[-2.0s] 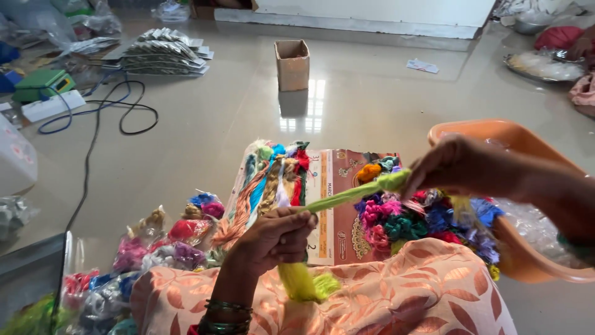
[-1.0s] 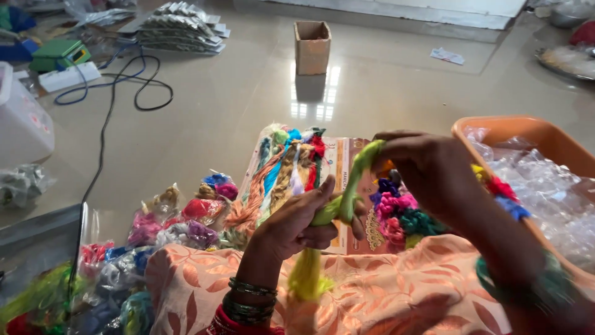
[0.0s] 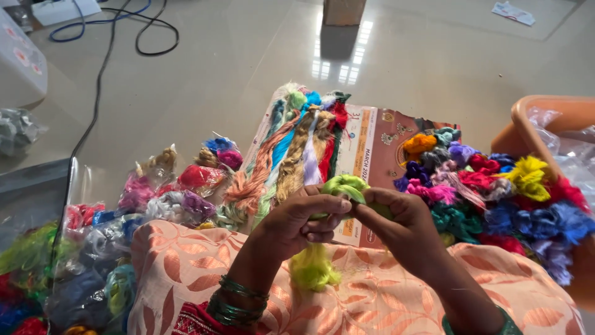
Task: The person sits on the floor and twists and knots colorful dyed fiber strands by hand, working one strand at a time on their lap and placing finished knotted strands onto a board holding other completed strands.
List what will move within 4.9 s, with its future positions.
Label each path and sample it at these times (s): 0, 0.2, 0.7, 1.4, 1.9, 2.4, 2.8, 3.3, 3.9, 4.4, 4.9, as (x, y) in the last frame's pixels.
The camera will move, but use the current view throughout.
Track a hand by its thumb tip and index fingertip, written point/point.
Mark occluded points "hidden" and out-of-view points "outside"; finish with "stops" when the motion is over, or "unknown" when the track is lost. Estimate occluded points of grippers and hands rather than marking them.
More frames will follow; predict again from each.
lime green fiber bundle: (346, 189) (349, 188) (361, 192) (358, 197) (357, 203) (354, 208) (346, 198) (343, 192) (347, 190) (370, 200) (426, 233)
left hand: (343, 204)/(342, 206) (346, 196)/(346, 192) (348, 192)/(352, 195) (343, 195)/(347, 199) (340, 194)/(351, 199) (342, 193)/(347, 205) (335, 186)/(339, 194) (330, 181)/(336, 187) (335, 185)/(336, 182) (335, 197)/(340, 197) (352, 262)/(362, 211)
right hand: (358, 209)/(349, 205) (361, 203)/(350, 197) (377, 189)/(368, 197) (369, 195)/(359, 200) (381, 200)/(368, 201) (367, 195)/(356, 192) (369, 192)/(364, 177) (360, 199)/(359, 174) (406, 177)/(387, 169) (479, 207)/(455, 198) (448, 195)/(429, 199)

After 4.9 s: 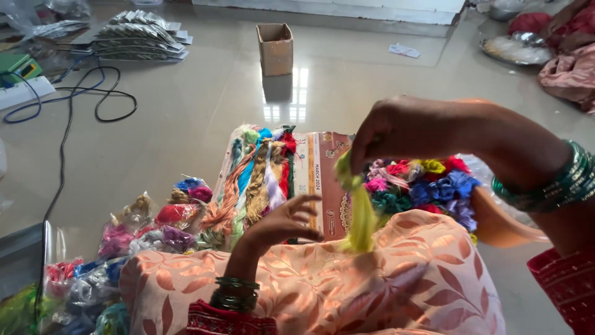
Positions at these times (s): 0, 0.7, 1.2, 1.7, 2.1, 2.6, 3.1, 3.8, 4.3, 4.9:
lime green fiber bundle: (351, 181) (369, 193) (412, 244) (372, 236) (367, 218) (340, 172) (311, 177) (393, 116) (354, 177) (378, 145)
left hand: (320, 233)/(321, 199) (378, 219)/(373, 220) (367, 236)/(368, 242) (354, 230)/(360, 230) (341, 226)/(345, 224) (328, 224)/(319, 179) (322, 175)/(308, 151) (311, 205)/(309, 202) (370, 193)/(360, 146) (318, 243)/(311, 235)
right hand: (357, 155)/(350, 162) (410, 137)/(389, 146) (527, 250)/(514, 244) (379, 216)/(372, 230) (390, 210)/(383, 222) (336, 171)/(326, 158) (306, 197)/(293, 193) (426, 99)/(406, 88) (358, 177)/(341, 172) (392, 132)/(375, 126)

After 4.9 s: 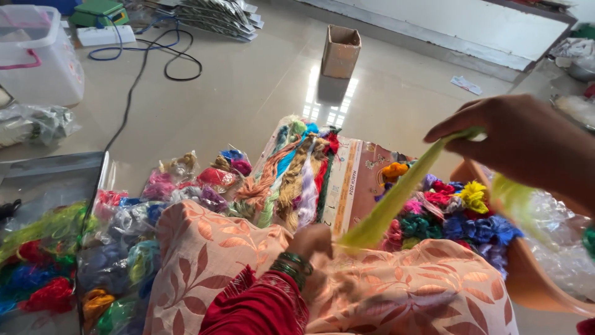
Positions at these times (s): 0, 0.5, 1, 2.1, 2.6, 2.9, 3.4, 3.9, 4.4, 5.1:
lime green fiber bundle: (430, 158) (416, 164) (424, 178) (403, 182) (357, 206) (389, 199) (389, 165) (369, 167) (383, 167) (407, 162)
left hand: (332, 242)/(327, 232) (359, 202)/(360, 192) (344, 227)/(345, 190) (332, 195)/(337, 205) (301, 170)/(308, 179) (327, 202)/(335, 208) (328, 206)/(330, 191) (348, 177)/(346, 162) (377, 182)/(374, 169) (347, 222)/(348, 227)
right hand: (448, 149)/(431, 140) (439, 163)/(426, 150) (429, 179)/(414, 161) (451, 189)/(441, 171) (396, 246)/(386, 225) (440, 196)/(429, 175) (389, 157)/(388, 151) (376, 163)/(376, 155) (390, 157)/(391, 150) (419, 152)/(415, 147)

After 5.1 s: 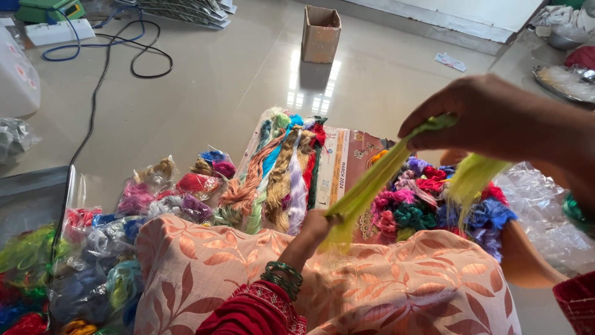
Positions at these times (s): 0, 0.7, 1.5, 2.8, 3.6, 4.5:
lime green fiber bundle: (398, 154) (399, 162) (393, 157) (415, 144) (410, 158) (421, 162)
left hand: (339, 217)/(341, 222) (304, 171)/(305, 163) (381, 206)/(385, 189) (327, 236)/(323, 242) (292, 195)/(284, 198) (350, 207)/(360, 213)
right hand: (412, 146)/(408, 140) (411, 154)/(406, 146) (405, 144)/(400, 137) (435, 136)/(427, 123) (427, 149)/(420, 140) (445, 150)/(436, 140)

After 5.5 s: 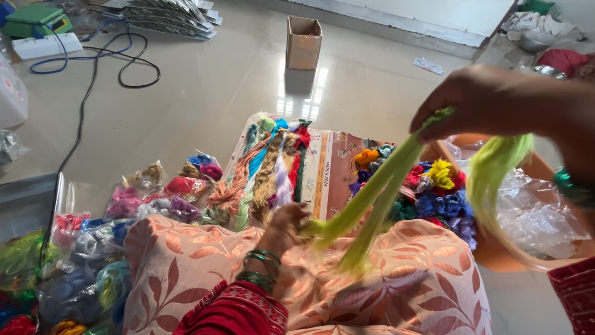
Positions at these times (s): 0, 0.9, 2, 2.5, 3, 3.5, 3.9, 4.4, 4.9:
lime green fiber bundle: (409, 151) (423, 162) (413, 161) (391, 183) (410, 158) (380, 187) (392, 184) (367, 180) (363, 172)
left hand: (303, 207)/(308, 206) (134, 184)/(134, 186) (309, 227)/(310, 227) (413, 192)/(416, 116) (318, 231)/(319, 230) (384, 194)/(391, 128) (325, 206)/(327, 222) (294, 190)/(302, 198) (306, 218)/(312, 207)
right hand: (421, 142)/(413, 136) (431, 151)/(430, 145) (431, 154)/(435, 146) (404, 168)/(402, 167) (428, 153)/(434, 146) (394, 173)/(392, 172) (439, 182)/(427, 174) (412, 186)/(405, 174) (370, 161)/(367, 155)

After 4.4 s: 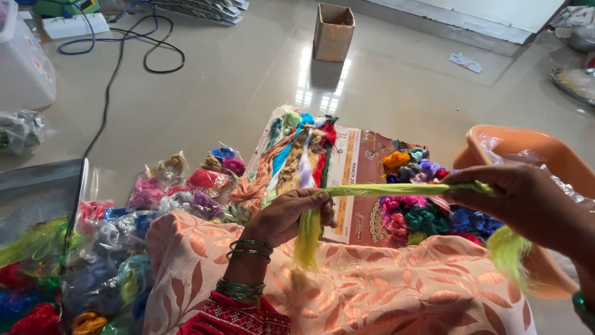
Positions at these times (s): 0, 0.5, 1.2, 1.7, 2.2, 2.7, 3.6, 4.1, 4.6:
left hand: (322, 196)/(330, 205) (331, 224)/(336, 211) (383, 209)/(382, 197) (380, 209)/(374, 209) (370, 210)/(367, 195) (320, 212)/(312, 202) (398, 210)/(403, 200) (395, 211)/(390, 204) (390, 217)/(393, 209)
right hand: (455, 200)/(446, 186) (414, 172)/(409, 164) (408, 173)/(411, 164) (418, 173)/(421, 164) (411, 171)/(416, 160) (422, 168)/(423, 158) (415, 177)/(409, 163) (424, 175)/(421, 163) (426, 179)/(420, 167)

